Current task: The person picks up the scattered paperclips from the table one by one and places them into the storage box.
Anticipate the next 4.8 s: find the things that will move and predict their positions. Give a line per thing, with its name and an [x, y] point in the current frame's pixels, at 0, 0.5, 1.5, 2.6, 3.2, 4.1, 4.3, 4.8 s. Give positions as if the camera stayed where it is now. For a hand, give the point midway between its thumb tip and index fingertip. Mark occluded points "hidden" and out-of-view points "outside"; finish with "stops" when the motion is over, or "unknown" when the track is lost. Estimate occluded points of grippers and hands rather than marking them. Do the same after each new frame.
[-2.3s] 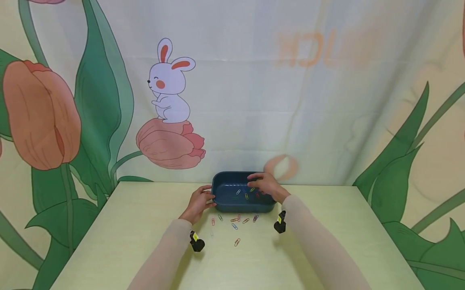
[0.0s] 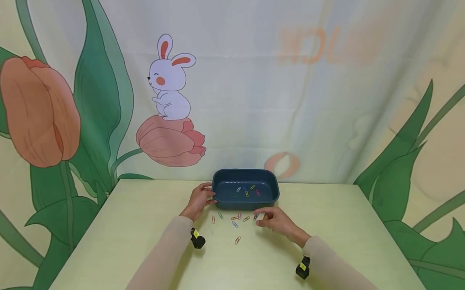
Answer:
red paperclip: [255, 217] [255, 217] [258, 219] [253, 224] [256, 210] [256, 190] [255, 185] [251, 181]
blue paperclip: [256, 217] [256, 217] [258, 221] [256, 229] stops
right hand: [247, 210] [247, 210] [250, 214] [247, 215] [249, 202] [250, 185] [249, 181] [245, 177]

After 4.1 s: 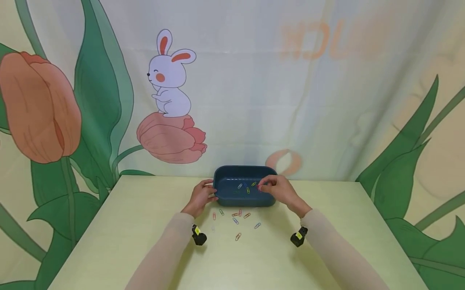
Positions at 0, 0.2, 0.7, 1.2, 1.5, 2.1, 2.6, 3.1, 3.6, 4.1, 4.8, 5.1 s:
red paperclip: [256, 188] [256, 183] [252, 178] [247, 193] stops
right hand: [251, 182] [250, 179] [246, 174] [243, 172] [244, 171] [241, 172] [243, 183] [246, 204] [248, 213] [251, 216] stops

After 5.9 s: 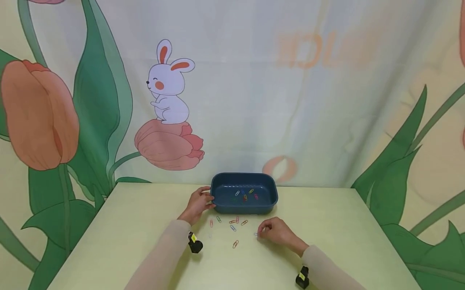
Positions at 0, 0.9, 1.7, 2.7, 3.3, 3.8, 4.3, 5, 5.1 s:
blue paperclip: [256, 234] [263, 222] [262, 206] [256, 182] [252, 178] hidden hidden hidden hidden
right hand: [252, 223] [254, 212] [254, 198] [250, 179] [247, 175] [247, 173] [246, 170] [248, 179] [248, 184]

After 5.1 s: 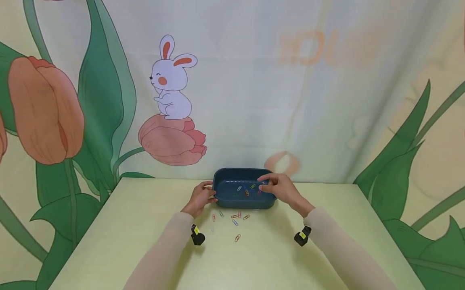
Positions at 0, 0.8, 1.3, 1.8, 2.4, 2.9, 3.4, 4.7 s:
red paperclip: [238, 238] [238, 238] [238, 238] [238, 238] [237, 238] [237, 238] [238, 240] [251, 208]
right hand: [251, 180] [238, 212] [233, 224] [233, 226] [233, 227] [234, 229] [235, 229] [245, 200]

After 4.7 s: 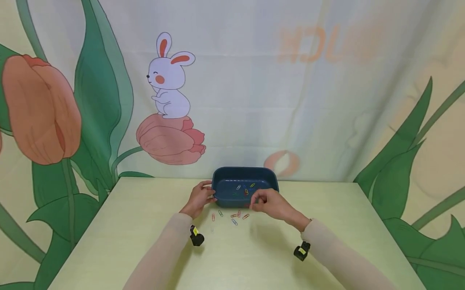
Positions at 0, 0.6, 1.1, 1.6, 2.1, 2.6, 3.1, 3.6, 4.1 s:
red paperclip: [250, 208] [252, 187] [250, 176] [250, 174] hidden hidden hidden hidden hidden
right hand: [244, 200] [248, 181] [246, 174] [246, 171] [245, 171] [246, 170] [242, 172] [243, 178] [241, 191]

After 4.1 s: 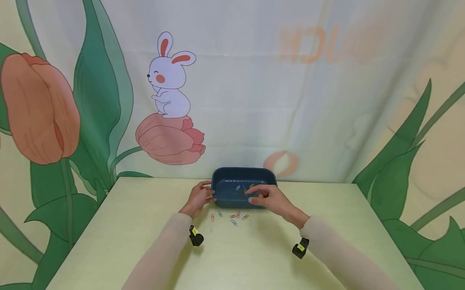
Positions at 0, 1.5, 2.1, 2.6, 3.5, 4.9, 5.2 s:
red paperclip: [245, 217] [245, 216] [245, 224] [245, 227] [252, 213] [252, 175] [252, 174]
right hand: [242, 191] [239, 211] [241, 215] [242, 217] [245, 205] [247, 173] [246, 172]

